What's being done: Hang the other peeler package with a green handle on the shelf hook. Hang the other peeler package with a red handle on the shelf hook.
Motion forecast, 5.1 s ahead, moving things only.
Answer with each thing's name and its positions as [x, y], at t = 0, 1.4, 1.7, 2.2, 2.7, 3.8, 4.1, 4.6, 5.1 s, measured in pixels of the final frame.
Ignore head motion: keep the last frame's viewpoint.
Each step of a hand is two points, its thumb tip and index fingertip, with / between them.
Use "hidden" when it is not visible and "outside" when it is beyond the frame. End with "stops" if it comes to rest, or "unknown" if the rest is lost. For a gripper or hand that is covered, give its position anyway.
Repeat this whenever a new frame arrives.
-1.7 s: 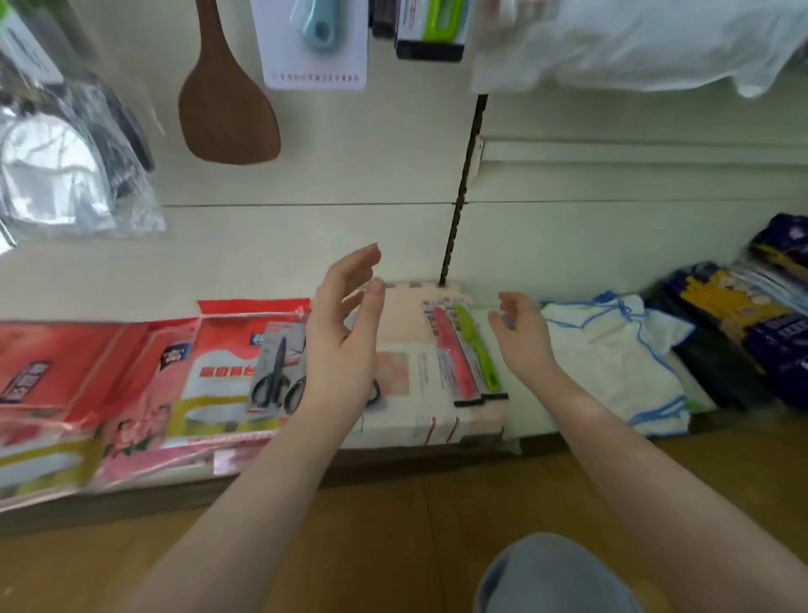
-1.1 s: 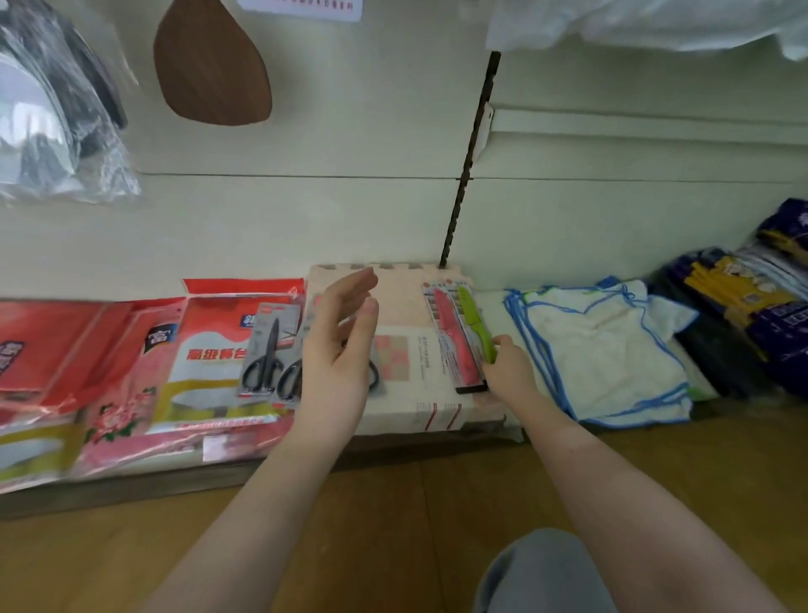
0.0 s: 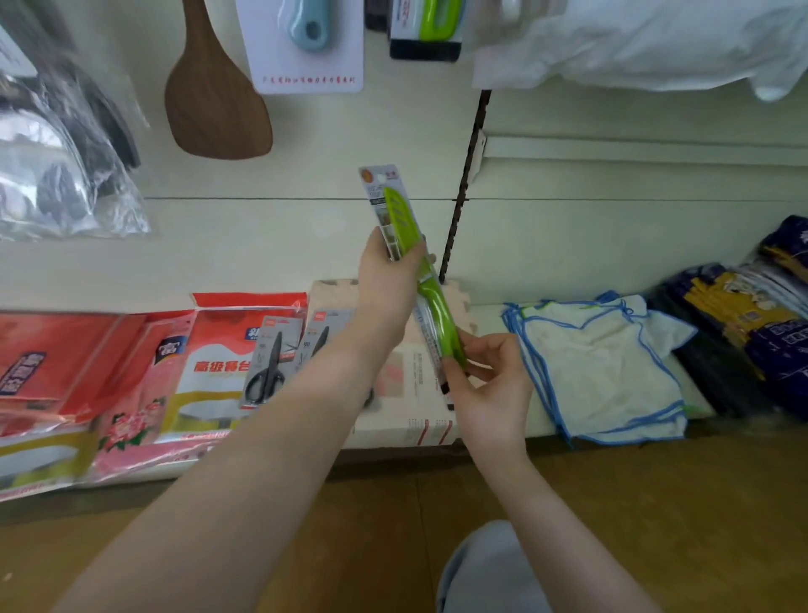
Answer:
green-handled knife package: [417, 278] outside outside outside outside [433, 64] hidden hidden hidden
red-handled knife package: [443, 339] [443, 339] [443, 339] [443, 339] [443, 339] [443, 339] [443, 339] [442, 347] [402, 331]

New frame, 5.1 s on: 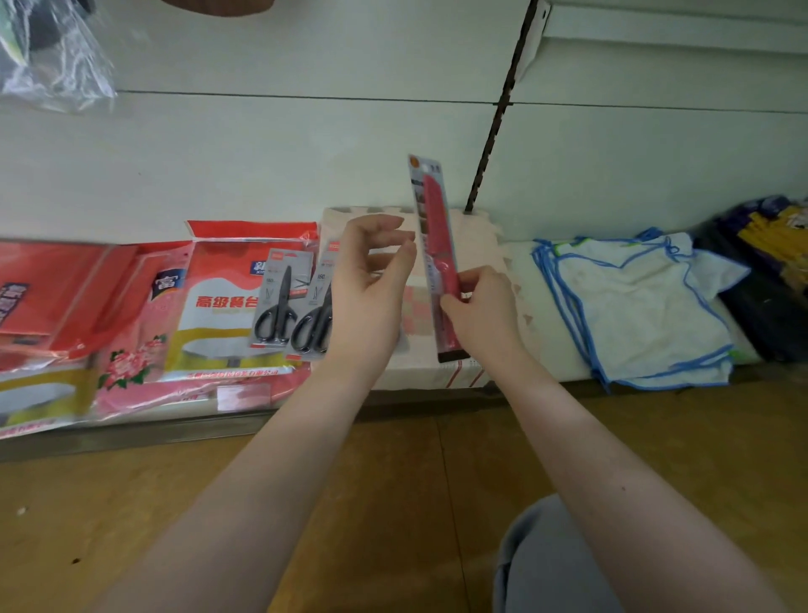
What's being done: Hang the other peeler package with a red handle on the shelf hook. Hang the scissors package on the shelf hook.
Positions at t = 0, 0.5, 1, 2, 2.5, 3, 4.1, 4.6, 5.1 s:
red-handled knife package: [438, 257] [414, 257] [498, 152] hidden hidden hidden outside hidden hidden
left hand: [413, 239]/[403, 221] [390, 227]/[392, 208] [431, 131]/[437, 142] unknown
right hand: [437, 286]/[452, 276] [408, 312]/[434, 293] [469, 111]/[457, 94] unknown

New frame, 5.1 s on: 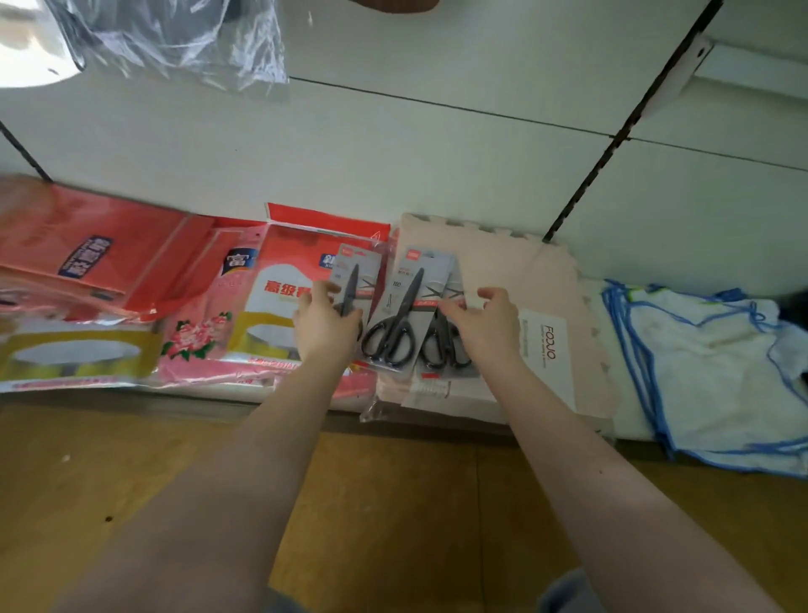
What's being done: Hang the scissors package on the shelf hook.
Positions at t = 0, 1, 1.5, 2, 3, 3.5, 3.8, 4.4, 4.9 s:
black scissors on gray card: [350, 293] [348, 283] [379, 247] [446, 301] [464, 257] [482, 288] [536, 294] hidden hidden
black scissors on gray card: [403, 311] [385, 313] [433, 305] [451, 312] [465, 258] [480, 283] [517, 290] hidden hidden
black scissors on gray card: [443, 324] [433, 297] [437, 315] [452, 319] [466, 261] [480, 280] [511, 288] hidden hidden
left hand: [359, 308]/[339, 290] [352, 346]/[324, 334] [379, 296]/[364, 289] [451, 330]/[423, 331] [453, 259]/[436, 243] [449, 266]/[448, 254] [475, 268]/[477, 258] unknown
right hand: [433, 295]/[475, 288] [431, 318]/[454, 302] [463, 320]/[468, 315] [484, 313]/[466, 318] [452, 315]/[465, 283] [481, 261]/[494, 245] [512, 249]/[520, 240] unknown

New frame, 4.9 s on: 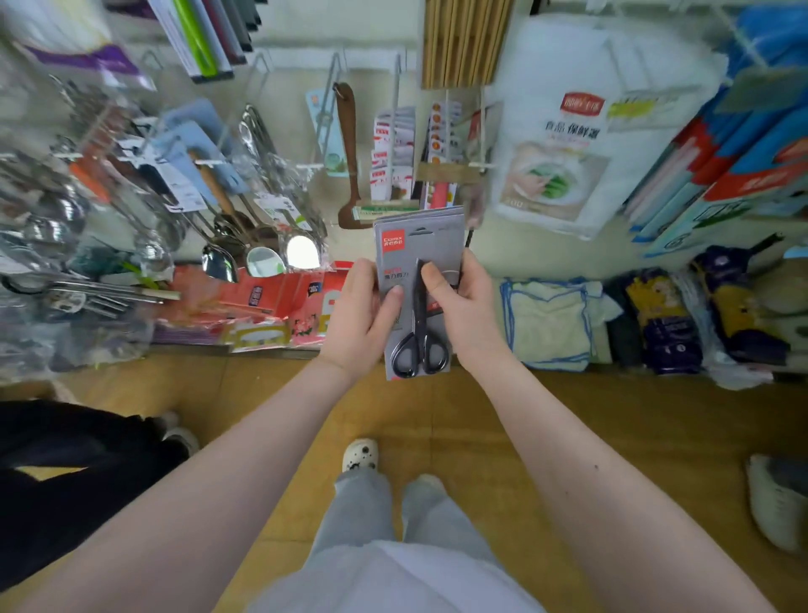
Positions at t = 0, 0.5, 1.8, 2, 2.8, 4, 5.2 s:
black scissors on gray card: [419, 296] [373, 157] outside outside outside outside outside
black scissors on gray card: [422, 292] [378, 157] outside outside outside outside outside
black scissors on gray card: [424, 289] [382, 158] outside outside outside outside outside
left hand: [398, 282]/[390, 274] [351, 127]/[401, 133] outside outside outside outside outside
right hand: [422, 261]/[424, 249] [378, 113]/[373, 88] outside outside outside outside outside

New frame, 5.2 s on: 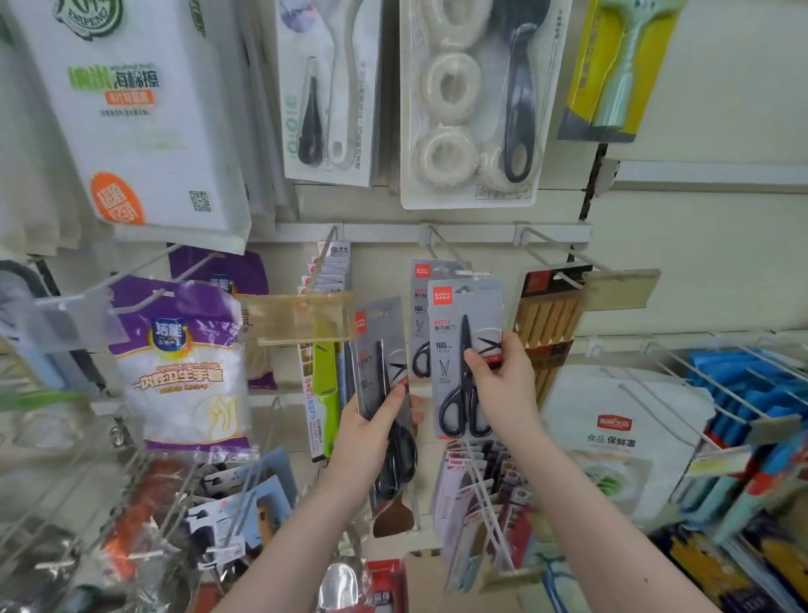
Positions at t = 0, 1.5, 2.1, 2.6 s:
black scissors on gray card: [465, 358] [441, 272] stops
black scissors on gray card: [384, 394] [465, 421] [463, 352] [457, 352]
left hand: [403, 382]/[412, 379] [458, 397]/[450, 378] [434, 312]/[437, 313] [428, 317]/[429, 316]
right hand: [469, 346]/[475, 327] [488, 355]/[483, 358] [487, 303]/[484, 304] [480, 306]/[477, 307]

